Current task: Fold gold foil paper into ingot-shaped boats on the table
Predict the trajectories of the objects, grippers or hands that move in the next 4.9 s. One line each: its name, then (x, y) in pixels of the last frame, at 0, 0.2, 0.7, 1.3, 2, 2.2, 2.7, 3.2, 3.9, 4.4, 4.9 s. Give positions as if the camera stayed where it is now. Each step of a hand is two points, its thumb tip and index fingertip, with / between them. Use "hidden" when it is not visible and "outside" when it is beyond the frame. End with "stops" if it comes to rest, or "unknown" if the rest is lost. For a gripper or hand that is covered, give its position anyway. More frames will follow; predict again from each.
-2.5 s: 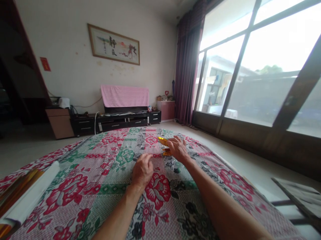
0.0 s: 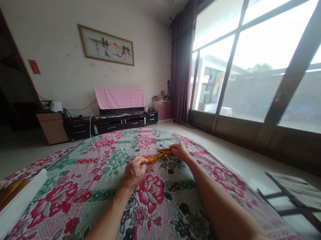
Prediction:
folded gold foil boat: (152, 159) (152, 158) (151, 159) (161, 155) (166, 152) (167, 152) (165, 151) (165, 151) (164, 150) stops
folded gold foil boat: (165, 151) (166, 147) (167, 148) (173, 139) (172, 141) (172, 141) (169, 143) (168, 143) (165, 143) (164, 145) (163, 145)
folded gold foil boat: (166, 155) (166, 155) (166, 155) (167, 153) (172, 151) (173, 151) (171, 152) (170, 151) (168, 153) stops
left hand: (144, 163)/(148, 162) (144, 163)/(148, 162) (142, 162)/(147, 161) (152, 159)/(156, 158) (162, 156)/(164, 152) (162, 155)/(165, 151) (159, 154)/(159, 150) (160, 153)/(159, 155) (159, 153)/(158, 148) (156, 152)/(157, 145) (157, 152)/(156, 147)
right hand: (173, 149)/(169, 149) (174, 146)/(170, 145) (173, 150)/(169, 150) (178, 143)/(175, 141) (178, 145)/(175, 142) (178, 145)/(174, 142) (176, 147)/(173, 144) (176, 145)/(172, 143) (173, 145)/(170, 144) stops

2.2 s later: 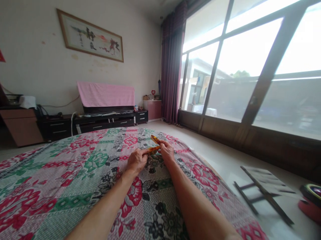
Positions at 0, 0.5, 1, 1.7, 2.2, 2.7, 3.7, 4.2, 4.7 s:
folded gold foil boat: (155, 140) (153, 142) (152, 142) (149, 142) (148, 144) (147, 144) (153, 139) (150, 148) (151, 147)
folded gold foil boat: (153, 149) (151, 150) (150, 150) (148, 152) (147, 151) (147, 152) (149, 149) (148, 152) (150, 152)
left hand: (145, 154)/(148, 150) (141, 153)/(142, 149) (142, 153)/(142, 154) (142, 152)/(142, 148) (139, 151)/(140, 144) (139, 151)/(139, 146) (140, 150)/(140, 145) (135, 148)/(137, 146) (143, 154)/(144, 154)
right hand: (161, 144)/(158, 141) (160, 145)/(158, 142) (159, 144)/(156, 142) (157, 144)/(154, 143) (155, 144)/(153, 142) (155, 144)/(152, 142) (161, 143)/(158, 140) (160, 149)/(157, 148) (159, 149)/(156, 149)

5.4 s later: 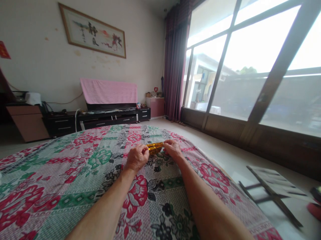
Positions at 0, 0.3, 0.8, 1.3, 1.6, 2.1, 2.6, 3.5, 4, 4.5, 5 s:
left hand: (147, 149)/(148, 150) (146, 151)/(147, 149) (145, 150)/(147, 150) (145, 149)/(147, 149) (145, 150)/(147, 147) (143, 150)/(146, 146) (141, 150)/(142, 152) stops

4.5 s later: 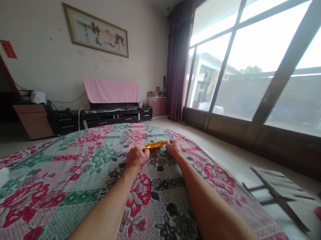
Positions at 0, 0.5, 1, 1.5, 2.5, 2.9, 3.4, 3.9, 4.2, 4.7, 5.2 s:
left hand: (146, 149)/(146, 153) (147, 149)/(146, 153) (146, 149)/(145, 154) (135, 155)/(138, 156) (86, 177)/(89, 175) (85, 176)/(89, 175) (55, 170)/(62, 166) outside outside outside outside
right hand: (167, 141)/(165, 146) (167, 141)/(165, 146) (168, 139)/(166, 147) (157, 135)/(156, 143) (100, 169)/(94, 169) stops

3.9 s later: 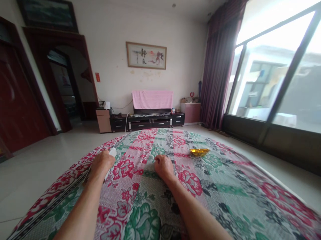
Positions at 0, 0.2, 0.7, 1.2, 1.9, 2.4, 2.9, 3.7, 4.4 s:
gold foil sheet with white back: hidden hidden hidden hidden (147, 154) (156, 160) (157, 163) (164, 162) (162, 166)
left hand: (110, 157)/(111, 156) (108, 159)/(109, 159) (109, 159)/(109, 158) (115, 156)/(112, 157) (151, 160)/(151, 162) (159, 170)/(159, 171) (157, 164)/(159, 166) (156, 164)/(148, 148) (160, 160)/(161, 157)
right hand: (158, 161)/(155, 161) (159, 161)/(155, 161) (158, 161)/(155, 160) (158, 161)/(155, 161) (164, 149)/(160, 152) (163, 156)/(161, 156) (167, 156)/(165, 157) (175, 157)/(172, 156) (170, 158)/(168, 158)

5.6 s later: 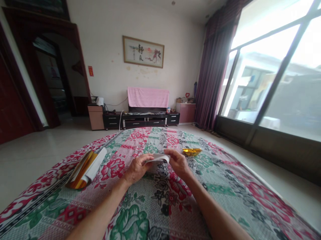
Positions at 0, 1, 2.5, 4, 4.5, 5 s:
gold foil sheet with white back: (159, 159) (159, 169) (161, 172) (161, 166) stops
left hand: (152, 163)/(155, 160) (152, 171)/(154, 171) (154, 183)/(158, 176) (158, 169)/(163, 165) (158, 166)/(161, 164) unknown
right hand: (168, 157)/(165, 152) (168, 159)/(167, 155) (171, 163)/(164, 158) (174, 160)/(171, 172) (169, 168)/(170, 175) (169, 168)/(170, 175)

